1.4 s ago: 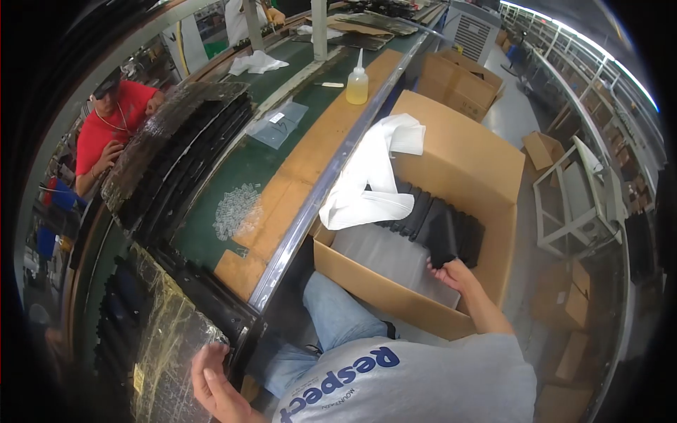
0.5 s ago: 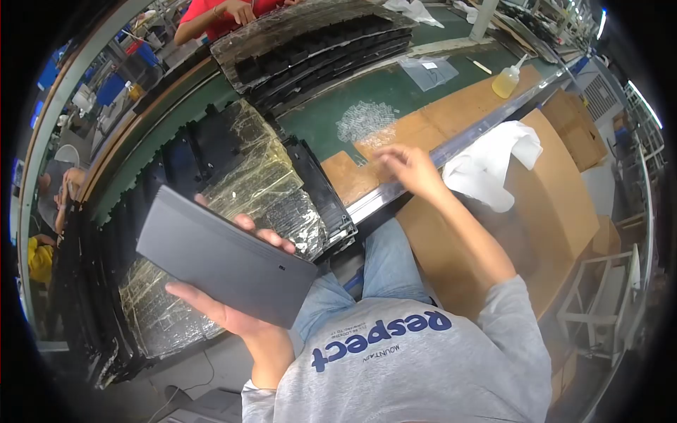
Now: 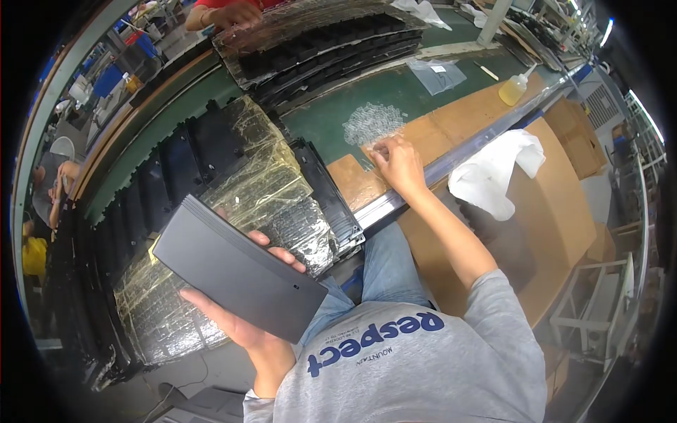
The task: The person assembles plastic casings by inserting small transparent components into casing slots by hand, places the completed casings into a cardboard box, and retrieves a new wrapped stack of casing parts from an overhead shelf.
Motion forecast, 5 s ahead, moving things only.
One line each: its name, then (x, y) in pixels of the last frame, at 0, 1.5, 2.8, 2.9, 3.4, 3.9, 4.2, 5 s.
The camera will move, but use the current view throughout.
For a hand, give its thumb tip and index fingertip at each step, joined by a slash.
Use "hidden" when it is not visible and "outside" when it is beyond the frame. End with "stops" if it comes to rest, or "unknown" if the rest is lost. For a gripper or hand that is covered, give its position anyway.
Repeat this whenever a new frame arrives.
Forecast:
black plastic casing: (239, 268) (235, 278) (235, 213) (252, 178) (237, 118) (234, 121) (235, 126) (230, 122)
left hand: (180, 292)/(218, 216) (198, 320)/(244, 238) (210, 281)/(212, 225) (214, 282)/(207, 226) (234, 296)/(227, 252) (223, 301)/(220, 263) (191, 314)/(187, 280) (157, 347)/(149, 323)
right hand: (379, 154)/(381, 148) (328, 286)/(319, 277) (319, 249)/(296, 196) (322, 195)/(304, 154) (275, 111)/(271, 96) (273, 117)/(270, 99) (272, 120)/(270, 101) (270, 114)/(273, 96)

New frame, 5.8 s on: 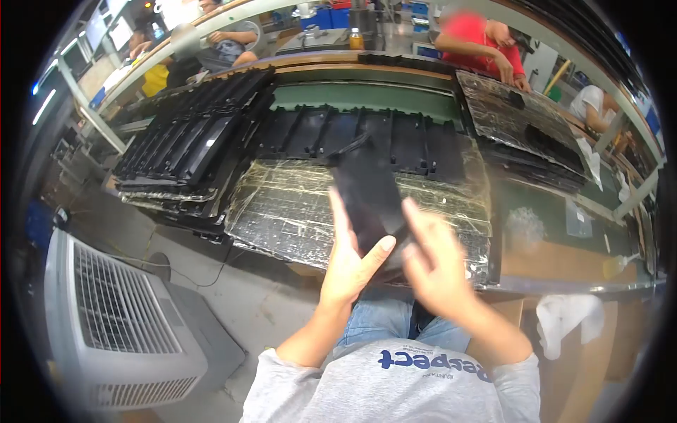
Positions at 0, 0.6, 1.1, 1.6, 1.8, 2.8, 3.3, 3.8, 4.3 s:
black plastic casing: (370, 199) (296, 200) (261, 192) (247, 198) stops
left hand: (380, 230)/(341, 186) (311, 239)/(262, 179) (272, 194)/(256, 168) (402, 325)/(439, 297) (364, 338)/(389, 310) (436, 337)/(462, 316) (407, 358)/(432, 335) (402, 327)/(411, 317) (411, 317)/(415, 313)
right hand: (415, 246)/(422, 194) (384, 313)/(382, 252) (498, 330)/(499, 315) unknown

